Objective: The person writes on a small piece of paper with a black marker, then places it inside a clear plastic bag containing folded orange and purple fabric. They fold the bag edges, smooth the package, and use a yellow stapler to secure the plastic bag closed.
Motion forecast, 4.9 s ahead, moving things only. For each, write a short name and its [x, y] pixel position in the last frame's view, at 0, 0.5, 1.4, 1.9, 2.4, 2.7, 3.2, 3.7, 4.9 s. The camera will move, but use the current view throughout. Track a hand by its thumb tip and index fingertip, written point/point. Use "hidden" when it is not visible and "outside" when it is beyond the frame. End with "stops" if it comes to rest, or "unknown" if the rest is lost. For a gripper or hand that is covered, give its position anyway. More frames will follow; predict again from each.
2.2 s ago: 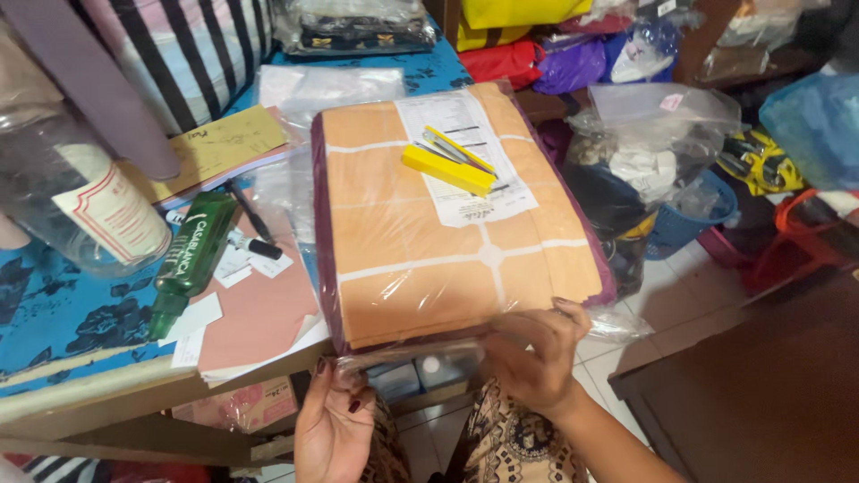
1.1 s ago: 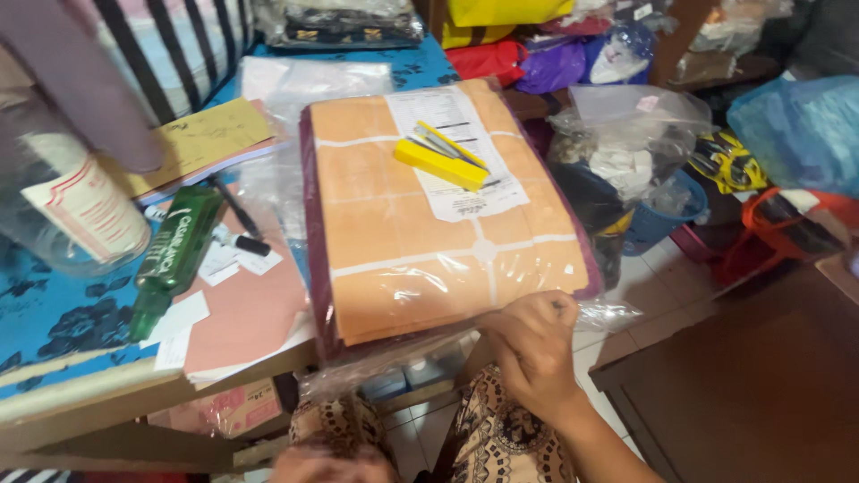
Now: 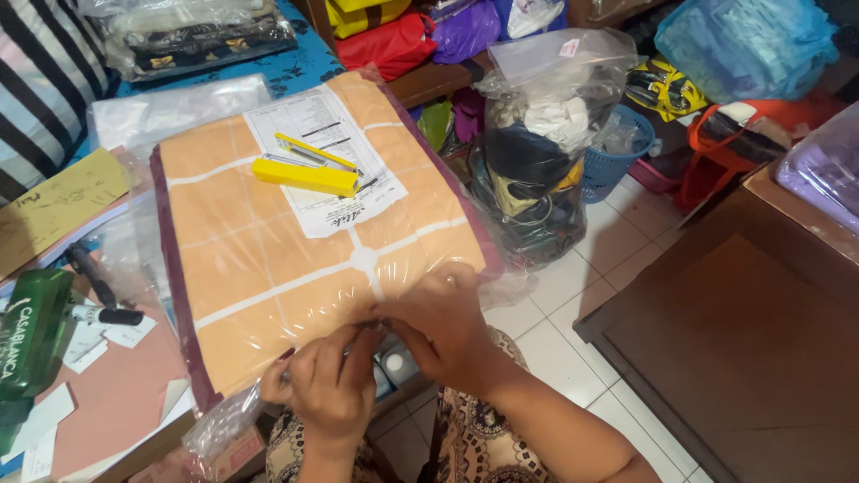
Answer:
left hand: [367, 339]/[369, 333] [366, 343]/[371, 339] [405, 362]/[398, 370] [468, 331]/[485, 315] [471, 316]/[471, 304] [471, 320]/[467, 307] [489, 375]/[479, 366] [420, 348]/[422, 323] [414, 347]/[418, 330]
right hand: [393, 322]/[378, 311] [477, 303]/[472, 295] [502, 291]/[501, 307] [495, 318]/[487, 315] [501, 328]/[478, 313] [478, 350]/[493, 323] [499, 323]/[503, 323] [477, 321]/[477, 297] [444, 329]/[444, 303]

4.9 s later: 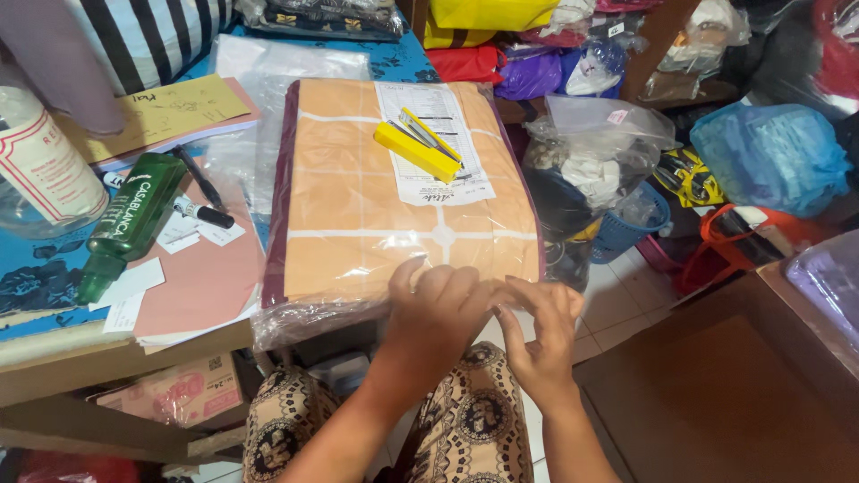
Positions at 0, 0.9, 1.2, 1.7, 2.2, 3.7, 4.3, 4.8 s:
yellow stapler: [419, 146] [419, 146] [419, 146] [419, 146] [419, 146] [512, 314] [548, 299] [552, 306]
left hand: [477, 311]/[486, 296] [488, 307]/[474, 294] [486, 299]/[468, 294] [481, 292]/[479, 262] [483, 291]/[471, 283] [469, 296]/[468, 287] [486, 284]/[485, 280] [489, 280]/[493, 280]
right hand: [499, 307]/[510, 281] [491, 304]/[495, 291] [491, 305]/[504, 277] [486, 290]/[491, 285] [505, 272]/[512, 248] [490, 293]/[509, 281] [504, 287]/[520, 280] [511, 290]/[525, 283]

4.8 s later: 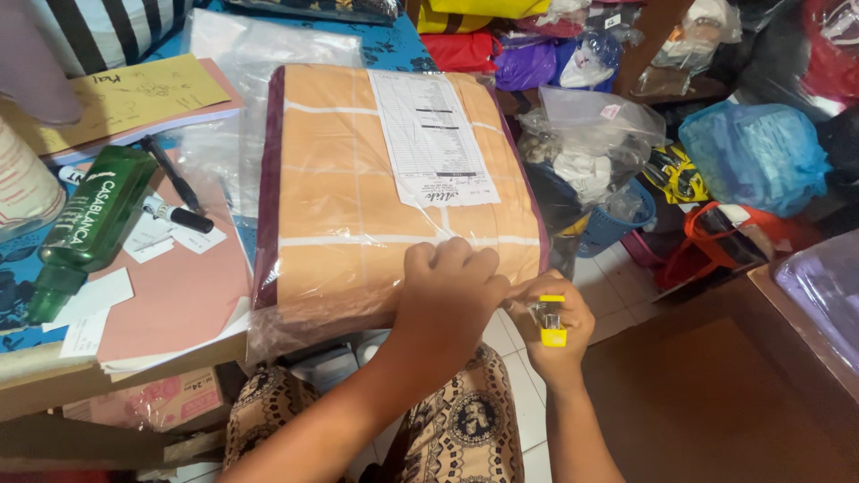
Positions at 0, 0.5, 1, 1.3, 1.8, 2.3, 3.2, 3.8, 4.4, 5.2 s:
clear plastic bag of folded orange and purple fabric: [396, 201] [390, 199] [383, 205] [379, 205] [376, 204] [377, 204] [386, 208] [382, 204] [380, 201] [425, 204]
yellow stapler: [552, 321] [549, 359] [526, 351] [527, 339] [519, 333] [514, 333] [513, 345] [526, 331] [516, 327] [505, 421]
left hand: [490, 298]/[494, 298] [485, 300]/[490, 300] [479, 306]/[483, 300] [479, 303]/[485, 294] [481, 313]/[481, 303] [479, 309]/[486, 287] [478, 306]/[475, 305] [470, 309]/[477, 304] [471, 307]/[478, 307] [504, 318]/[515, 282]
right hand: [510, 303]/[525, 298] [563, 362]/[524, 327] [543, 312]/[504, 313] [538, 297]/[502, 307] [517, 279]/[497, 292] [521, 288]/[504, 289] [531, 299]/[497, 306] [543, 280]/[513, 284] [527, 281]/[508, 285] [516, 396]/[489, 375]

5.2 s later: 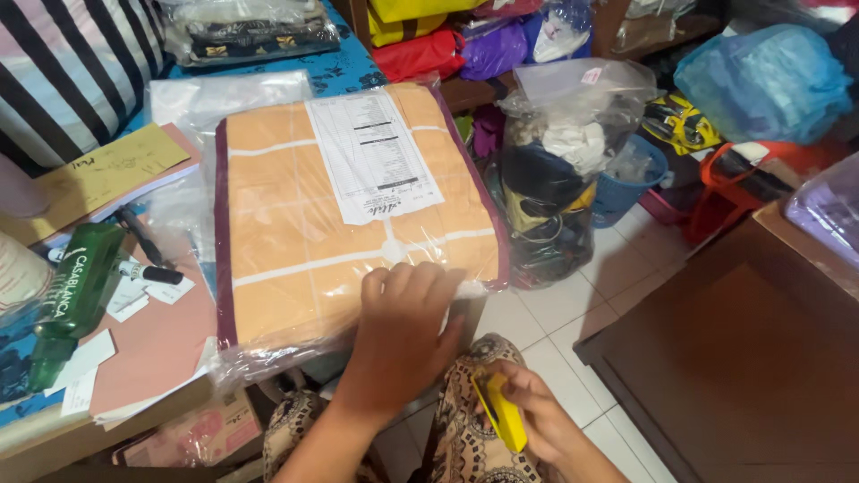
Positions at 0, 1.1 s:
yellow stapler: [501, 411] [510, 379]
left hand: [455, 317]/[457, 282] [329, 375]/[319, 349]
right hand: [507, 385]/[483, 368] [510, 408]/[496, 351]

